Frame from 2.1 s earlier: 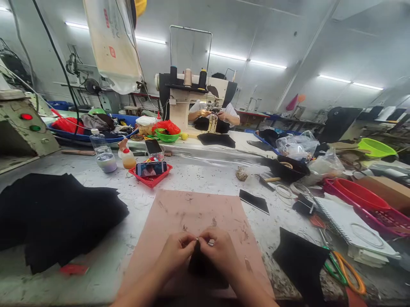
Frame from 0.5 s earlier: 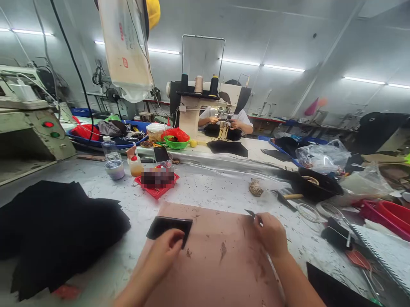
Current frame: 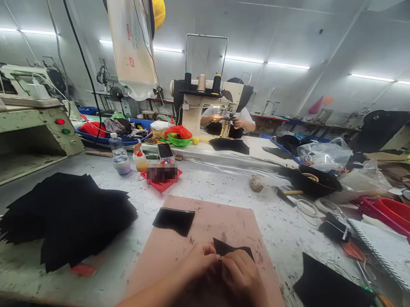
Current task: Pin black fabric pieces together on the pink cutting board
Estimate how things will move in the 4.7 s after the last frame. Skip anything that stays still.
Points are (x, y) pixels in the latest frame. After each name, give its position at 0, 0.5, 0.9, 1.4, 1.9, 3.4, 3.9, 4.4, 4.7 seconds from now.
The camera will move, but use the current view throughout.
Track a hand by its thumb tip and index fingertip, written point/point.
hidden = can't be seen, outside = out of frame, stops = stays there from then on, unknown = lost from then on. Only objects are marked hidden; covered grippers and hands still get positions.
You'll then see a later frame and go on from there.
small black fabric piece with taped edge: (232, 251) (235, 250) (237, 252) (237, 251) (238, 251) hidden (236, 238) stops
large curved black fabric piece: (330, 285) (330, 285) (330, 285) (330, 285) (330, 285) (327, 287) (364, 306) (256, 285) (253, 280)
left hand: (219, 258)/(214, 256) (215, 260)/(216, 263) stops
right hand: (225, 261)/(224, 270) (226, 265)/(219, 267) (229, 268)/(224, 270) (231, 271)/(226, 272) (230, 271)/(226, 274) (319, 261)/(306, 249) (357, 286)/(349, 287) (235, 258)/(236, 260) (234, 256)/(236, 259)

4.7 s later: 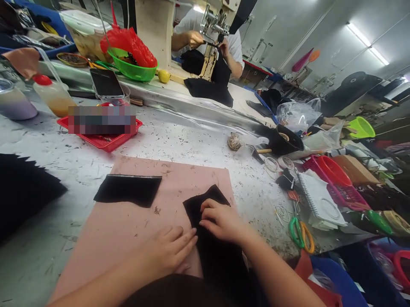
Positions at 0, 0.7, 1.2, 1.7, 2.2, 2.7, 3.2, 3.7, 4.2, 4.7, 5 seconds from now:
large curved black fabric piece: (222, 252) (221, 253) (221, 252) (218, 244) (221, 241) (222, 240) (222, 239) (222, 241) (220, 241) (220, 250) (213, 244)
left hand: (189, 260)/(196, 239) (190, 262)/(195, 236) (190, 258)/(196, 234) (198, 248)/(196, 236) (203, 241)/(205, 220) (213, 235)/(212, 220) (214, 238)/(212, 221) (214, 237)/(211, 223) (209, 234)/(212, 218) unknown
right hand: (202, 223)/(203, 224) (202, 223)/(204, 225) (201, 222)/(203, 226) (227, 214)/(233, 209) (225, 214)/(226, 200) (232, 207)/(236, 204) (232, 203)/(236, 201) (232, 202)/(236, 200) (230, 220)/(220, 204) (232, 222)/(230, 210) (230, 265)/(230, 250)

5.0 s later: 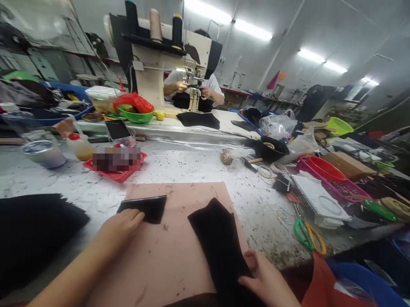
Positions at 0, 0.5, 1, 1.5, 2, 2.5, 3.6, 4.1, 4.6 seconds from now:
small black fabric piece with taped edge: (145, 208) (183, 246) (189, 260) (192, 265) (193, 265) (194, 265) (196, 257) (193, 252) (180, 246)
small black fabric piece with taped edge: (205, 215) (226, 209) (196, 190) (188, 192) (188, 192) (188, 191) (188, 190) stops
large curved black fabric piece: (224, 256) (240, 232) (186, 215) (182, 226) (183, 226) (183, 225) (187, 219) (186, 217) (185, 215)
left hand: (131, 219)/(138, 221) (174, 259)/(178, 268) (171, 280)/(173, 264) (178, 281)/(175, 257) (176, 279)/(175, 258) (175, 278)/(175, 257) (194, 287)/(193, 250) (195, 277)/(195, 253) (204, 271)/(214, 251)
right hand: (245, 278)/(243, 262) (235, 219)/(233, 216) (187, 212)/(185, 203) (184, 226)/(182, 217) (186, 225)/(185, 212) (185, 226)/(184, 217) (198, 227)/(195, 214) (203, 223)/(203, 213) (204, 223)/(203, 214)

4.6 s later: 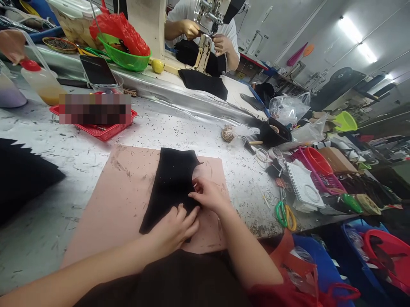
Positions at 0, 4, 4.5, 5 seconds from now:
stack of black fabric pieces: (22, 175) (165, 111) (189, 103) (213, 94)
right hand: (191, 195)/(191, 187) (211, 99)/(199, 92) unknown

